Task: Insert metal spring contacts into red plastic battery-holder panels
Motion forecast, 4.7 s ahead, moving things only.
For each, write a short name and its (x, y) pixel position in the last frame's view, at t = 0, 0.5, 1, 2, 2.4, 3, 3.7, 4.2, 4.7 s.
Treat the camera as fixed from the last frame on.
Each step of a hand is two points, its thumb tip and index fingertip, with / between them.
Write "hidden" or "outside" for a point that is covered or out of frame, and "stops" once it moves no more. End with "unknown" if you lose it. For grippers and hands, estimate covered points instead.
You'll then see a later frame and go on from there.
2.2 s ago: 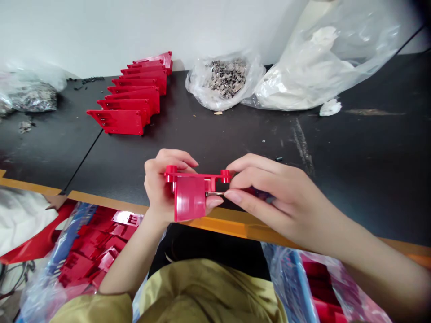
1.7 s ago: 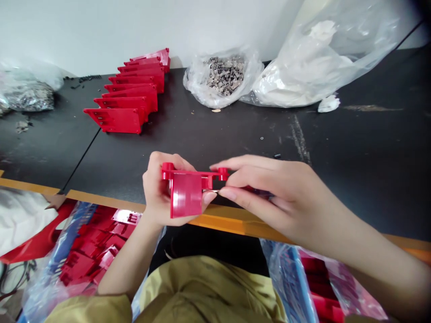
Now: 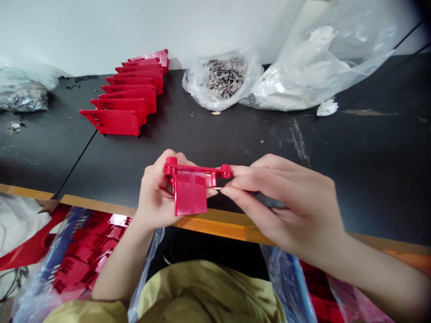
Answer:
red plastic battery-holder panel: (192, 185) (189, 182) (190, 187) (188, 183) (187, 181) (189, 190) (198, 214) (195, 211) (191, 210)
small screwdriver with red and blue handle: (244, 190) (243, 189) (240, 191) (241, 191) (237, 188) (238, 193) (240, 176) (234, 180) (230, 182)
left hand: (225, 205)/(185, 189) (220, 207)/(187, 178) (211, 201)/(191, 179) unknown
right hand: (228, 186)/(229, 202) (226, 184)/(225, 198) (225, 186)/(226, 195) (221, 184)/(222, 195) (218, 181)/(220, 190) (223, 191)/(224, 192) (228, 177)/(231, 172) (218, 179)/(227, 184) (214, 181)/(224, 185)

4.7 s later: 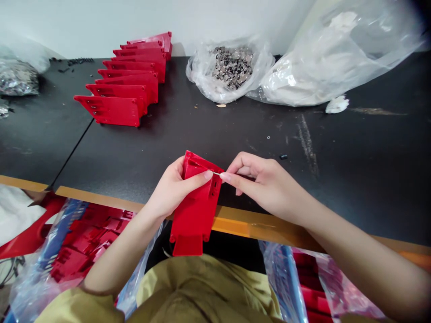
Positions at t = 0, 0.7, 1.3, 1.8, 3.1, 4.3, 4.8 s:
red plastic battery-holder panel: (196, 205) (197, 207) (195, 207) (196, 209) (197, 221) (203, 217) (204, 218)
small screwdriver with red and blue handle: (237, 178) (237, 178) (237, 180) (236, 179) (243, 174) (233, 192) (231, 184)
left hand: (215, 174)/(204, 171) (214, 172)/(205, 172) (215, 173)/(203, 175) (210, 174)/(202, 172) (209, 188)/(202, 174) (208, 183)/(203, 175) (211, 184)/(206, 178)
right hand: (221, 177)/(230, 181) (222, 177)/(230, 183) (221, 179)/(229, 186) (220, 177)/(227, 184) (205, 180)/(206, 177) (223, 190)/(227, 194) (224, 184)/(223, 186)

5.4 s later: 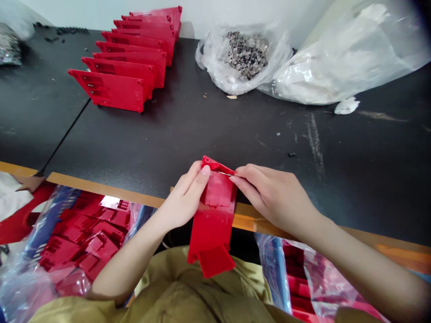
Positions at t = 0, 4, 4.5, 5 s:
red plastic battery-holder panel: (213, 218) (211, 212) (209, 207) (210, 204)
orange plastic crate: hidden outside (334, 305) (334, 305)
left hand: (210, 166)/(216, 177) (216, 164)/(212, 167) (199, 162)/(202, 165) (203, 167)/(204, 164)
right hand: (234, 178)/(237, 182) outside (312, 262)/(307, 265) (236, 178)/(236, 187)

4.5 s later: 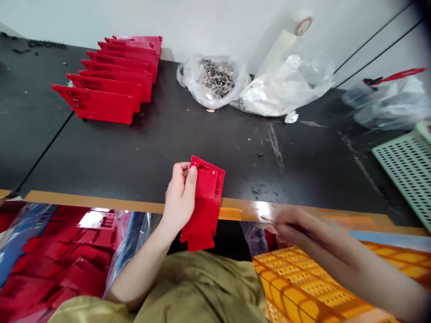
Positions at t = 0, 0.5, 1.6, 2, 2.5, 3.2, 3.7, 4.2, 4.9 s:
small screwdriver with red and blue handle: hidden (228, 178) (220, 179) (219, 175) (215, 175) (213, 175) (211, 175) (237, 182) (231, 178)
left hand: (192, 166)/(193, 168) (195, 169)/(195, 167) (200, 171)/(199, 168) (201, 171)/(200, 168) (200, 171)/(200, 169) (199, 170)/(198, 170) (198, 169)/(197, 170) (196, 166)/(195, 167) (202, 171)/(202, 168)
right hand: (282, 231)/(281, 237) (222, 176)/(224, 184) (222, 178)/(235, 188) (223, 173)/(228, 181) (220, 175)/(230, 187) (218, 175)/(223, 184) (215, 177)/(219, 180) (239, 181)/(230, 189) (222, 176)/(233, 184)

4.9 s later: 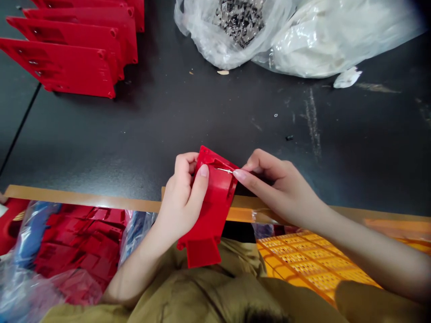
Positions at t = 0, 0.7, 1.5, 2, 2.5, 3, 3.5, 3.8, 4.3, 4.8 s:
red plastic battery-holder panel: (209, 207) (209, 212) (211, 220) (211, 219) (207, 206) (211, 205) (208, 207) stops
small screwdriver with red and blue handle: (245, 175) (246, 177) (229, 177) (226, 177) (246, 179) (252, 181) (249, 180) (250, 180) (251, 180) (247, 183)
left hand: (204, 166)/(205, 160) (214, 164)/(205, 164) (215, 167)/(206, 168) (216, 169)/(206, 169) (203, 163)/(201, 160) (206, 167)/(203, 160) (204, 167)/(202, 162) (209, 167)/(204, 162) (215, 166)/(205, 163) (216, 167)/(205, 163)
right hand: (234, 172)/(247, 182) (232, 175)/(244, 186) (235, 180)/(236, 188) (241, 181)/(234, 183) (249, 178)/(250, 191) (238, 179)/(246, 192) (237, 180)/(249, 190) (236, 180)/(249, 191) (235, 179)/(253, 193) (237, 179)/(258, 194)

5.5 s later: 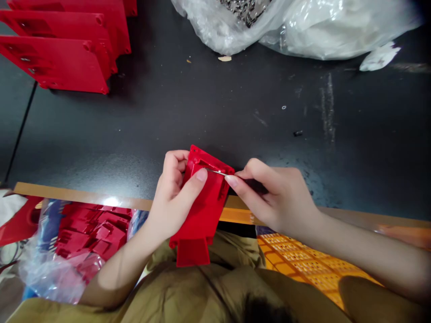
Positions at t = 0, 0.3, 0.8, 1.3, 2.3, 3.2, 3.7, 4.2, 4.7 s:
red plastic battery-holder panel: (201, 206) (200, 206) (201, 205) (198, 207) (197, 217) (49, 101) (25, 109) (46, 91) (73, 92)
small screwdriver with red and blue handle: (245, 181) (243, 182) (242, 184) (240, 184) (280, 142) (272, 158) (272, 158) hidden hidden
left hand: (202, 168)/(197, 160) (212, 173)/(196, 161) (213, 172)/(197, 161) (210, 169)/(198, 164) (194, 162)/(185, 161) (17, 134)/(49, 123) outside/(13, 116) (41, 100)/(6, 78) (70, 100)/outside
right hand: (231, 178)/(242, 190) (229, 180)/(240, 188) (231, 178)/(243, 192) (231, 181)/(248, 198) (270, 141)/(271, 142) (89, 118)/(56, 102) (53, 132)/(23, 109) (52, 93)/(45, 71) (44, 27)/(47, 4)

